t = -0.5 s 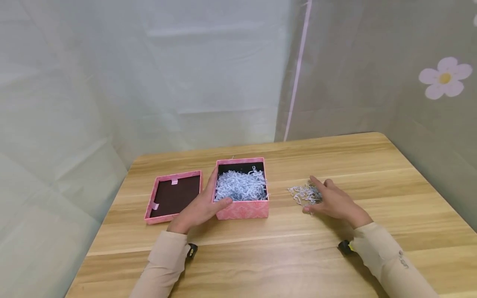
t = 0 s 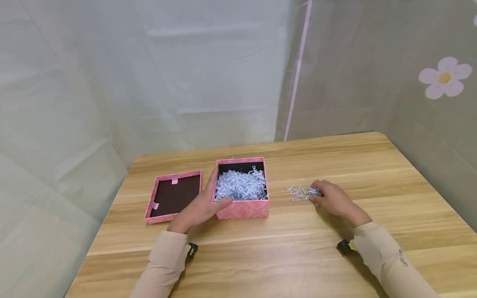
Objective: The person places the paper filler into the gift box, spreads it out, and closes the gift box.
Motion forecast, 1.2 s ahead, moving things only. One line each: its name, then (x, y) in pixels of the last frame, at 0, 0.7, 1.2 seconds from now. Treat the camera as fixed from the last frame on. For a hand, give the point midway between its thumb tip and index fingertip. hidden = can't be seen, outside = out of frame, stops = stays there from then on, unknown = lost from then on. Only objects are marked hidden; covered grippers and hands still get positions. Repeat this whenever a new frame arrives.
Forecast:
larger clump of blue shredded paper: (306, 194) (310, 189) (293, 155)
right hand: (302, 195) (306, 182) (285, 153)

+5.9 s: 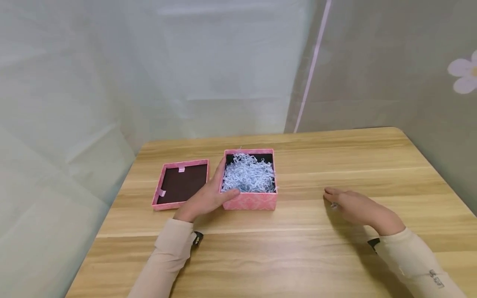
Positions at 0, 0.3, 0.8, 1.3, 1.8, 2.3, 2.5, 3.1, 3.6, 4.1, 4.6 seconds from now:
small clump of blue shredded paper: (334, 204) (337, 203) (339, 204) (340, 204) (341, 205) (340, 205) (340, 205) (340, 203) (337, 204) (338, 205) (335, 183)
right hand: (322, 200) (330, 198) (344, 202) (334, 199) (331, 198) (339, 200) (343, 198) (325, 202) (327, 206) (330, 205) (322, 179)

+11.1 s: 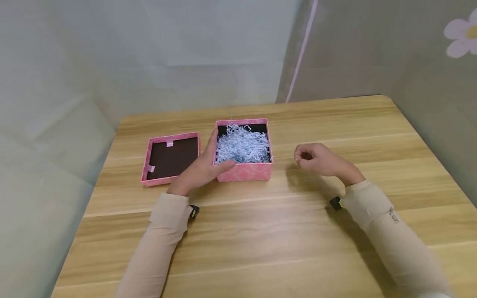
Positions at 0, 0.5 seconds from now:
right hand: (292, 163) (263, 142)

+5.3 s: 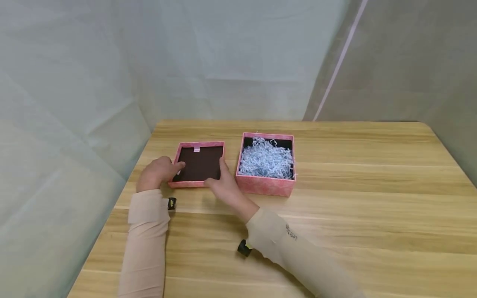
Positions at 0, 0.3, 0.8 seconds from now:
pink gift box lid: hidden (201, 160) (199, 132)

